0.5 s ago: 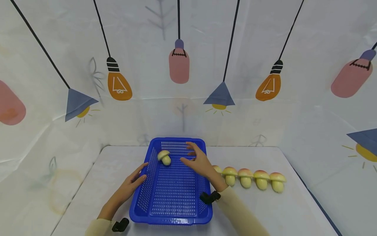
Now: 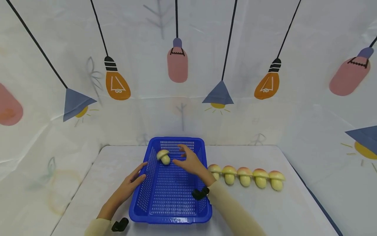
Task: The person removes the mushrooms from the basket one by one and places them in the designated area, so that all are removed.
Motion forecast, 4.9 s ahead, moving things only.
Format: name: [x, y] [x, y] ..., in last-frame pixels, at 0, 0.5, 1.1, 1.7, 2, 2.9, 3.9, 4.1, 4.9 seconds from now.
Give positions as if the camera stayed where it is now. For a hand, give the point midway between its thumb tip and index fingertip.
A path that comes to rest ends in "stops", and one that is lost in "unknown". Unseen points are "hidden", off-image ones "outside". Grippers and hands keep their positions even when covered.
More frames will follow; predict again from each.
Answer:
pale yellow toy mushroom: [164, 157] [164, 157] [163, 156] [162, 162] [161, 164] [160, 171] [160, 171] [160, 170] [171, 166]
right hand: [175, 154] [172, 156] [163, 158] [160, 164] [159, 166] [156, 173] [157, 172] [157, 171] [169, 166]

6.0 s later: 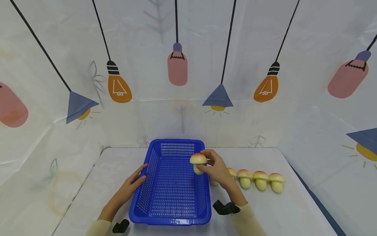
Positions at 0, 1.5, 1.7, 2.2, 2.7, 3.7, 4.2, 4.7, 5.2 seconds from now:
pale yellow toy mushroom: [199, 162] [243, 165] [250, 166] [264, 170] [278, 175] [292, 179] [297, 183] [296, 185] [294, 184]
right hand: [199, 161] [247, 163] [253, 163] [267, 167] [282, 173] [297, 176] [304, 180] [301, 182] [300, 181]

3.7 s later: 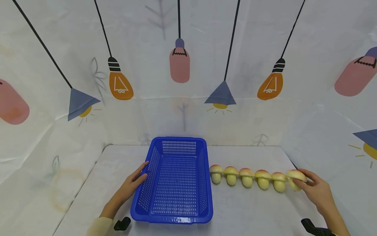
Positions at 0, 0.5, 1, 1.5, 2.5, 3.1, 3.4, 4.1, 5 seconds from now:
right hand: [300, 176] [308, 180] [304, 182] [303, 180] [301, 180] [302, 180] [302, 180] stops

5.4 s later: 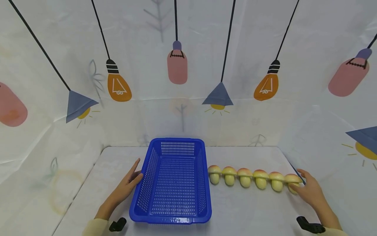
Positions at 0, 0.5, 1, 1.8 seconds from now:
left hand: [140, 168] [136, 170] [133, 173] [127, 172]
right hand: [299, 179] [281, 173] [257, 169] [243, 166]

